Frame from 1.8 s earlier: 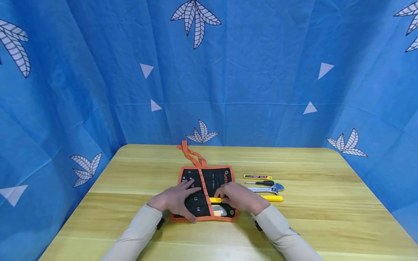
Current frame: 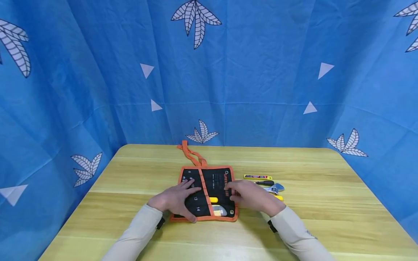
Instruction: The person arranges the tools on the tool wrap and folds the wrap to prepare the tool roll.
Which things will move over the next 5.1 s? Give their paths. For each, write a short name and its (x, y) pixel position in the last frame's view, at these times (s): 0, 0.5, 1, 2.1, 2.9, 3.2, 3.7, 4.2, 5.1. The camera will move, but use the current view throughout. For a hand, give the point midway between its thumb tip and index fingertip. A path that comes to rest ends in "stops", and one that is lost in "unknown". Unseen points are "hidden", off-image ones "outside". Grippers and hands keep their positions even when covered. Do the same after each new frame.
yellow screwdriver with black collar: (278, 197) (278, 197) (278, 197) (265, 200) (261, 197) (260, 194) (253, 191) (244, 190) (237, 190)
right hand: (228, 193) (250, 192) (268, 193) (271, 197) (269, 198) (269, 196) (262, 193) (253, 191) (247, 189)

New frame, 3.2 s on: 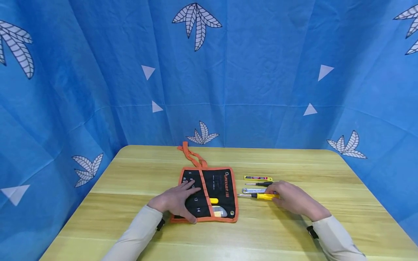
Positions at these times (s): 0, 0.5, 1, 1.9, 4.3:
yellow screwdriver with black collar: (260, 196) (252, 193) (244, 191) (237, 191) (223, 193)
right hand: (269, 197) (262, 194) (254, 192) (247, 190) (233, 191)

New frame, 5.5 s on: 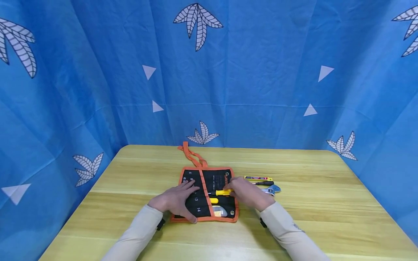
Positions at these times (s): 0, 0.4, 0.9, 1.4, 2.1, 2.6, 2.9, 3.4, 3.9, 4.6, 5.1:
yellow screwdriver with black collar: (220, 193) (218, 193) (217, 193) (215, 193) (215, 192) (215, 192) (215, 192) (213, 192) stops
right hand: (228, 192) (226, 192) (224, 192) (223, 193) (223, 190) (225, 190) (224, 190) (223, 189) (221, 189) (219, 190) (215, 190)

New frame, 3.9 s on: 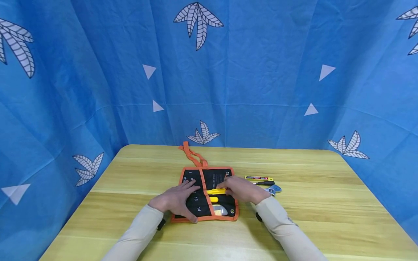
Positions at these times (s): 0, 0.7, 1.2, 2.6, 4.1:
right hand: (222, 190) (220, 190) (216, 190) (215, 190) (243, 187)

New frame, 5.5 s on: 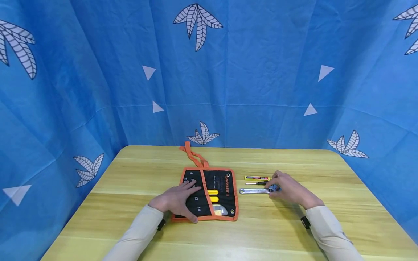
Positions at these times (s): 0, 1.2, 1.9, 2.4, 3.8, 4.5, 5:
silver adjustable wrench: (259, 191) (260, 198) (260, 188) (254, 183) (231, 184) stops
right hand: (266, 192) (270, 199) (270, 188) (261, 183) (237, 184) (236, 184) (234, 185)

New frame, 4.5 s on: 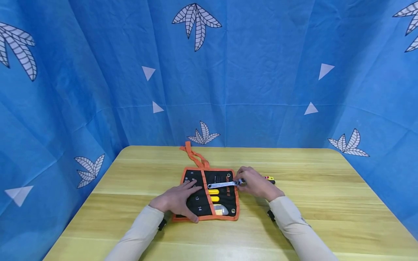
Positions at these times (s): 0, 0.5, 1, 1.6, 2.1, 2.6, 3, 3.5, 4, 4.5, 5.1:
silver adjustable wrench: (227, 184) (226, 184) (222, 185) (219, 185) (217, 186) stops
right hand: (236, 184) (235, 184) (231, 184) (229, 185) (226, 187) (224, 187) (221, 188) (224, 186) (230, 182) stops

